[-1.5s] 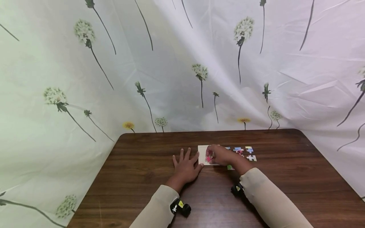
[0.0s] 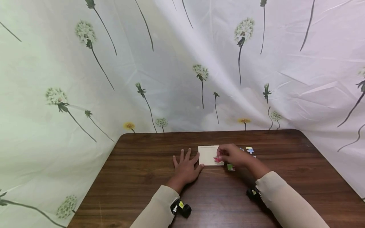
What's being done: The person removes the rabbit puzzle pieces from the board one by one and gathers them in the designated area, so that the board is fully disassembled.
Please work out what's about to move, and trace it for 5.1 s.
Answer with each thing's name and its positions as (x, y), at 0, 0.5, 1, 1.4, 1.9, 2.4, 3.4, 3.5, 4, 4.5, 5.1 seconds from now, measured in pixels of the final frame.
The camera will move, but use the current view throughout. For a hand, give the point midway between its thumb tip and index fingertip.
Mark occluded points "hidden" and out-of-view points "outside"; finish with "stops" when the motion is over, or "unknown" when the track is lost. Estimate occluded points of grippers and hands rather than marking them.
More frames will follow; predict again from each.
pink and red puzzle piece: (218, 159) (228, 161) (239, 164) (242, 166) stops
right hand: (211, 158) (221, 160) (230, 161) (233, 162) (234, 163) (234, 162) (223, 158) (222, 158) (216, 157) (211, 157) (209, 158)

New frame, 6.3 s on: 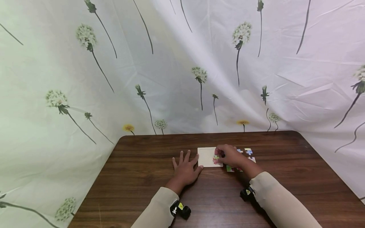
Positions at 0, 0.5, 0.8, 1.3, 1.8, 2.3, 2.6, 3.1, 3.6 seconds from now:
green, pink and white corner puzzle piece: (217, 160) (219, 160) (225, 161) (234, 162) (241, 161) (247, 164) (250, 167) (253, 168) (255, 168)
right hand: (208, 158) (211, 157) (217, 157) (226, 159) (233, 160) (239, 161) (242, 162) (245, 163) (246, 163)

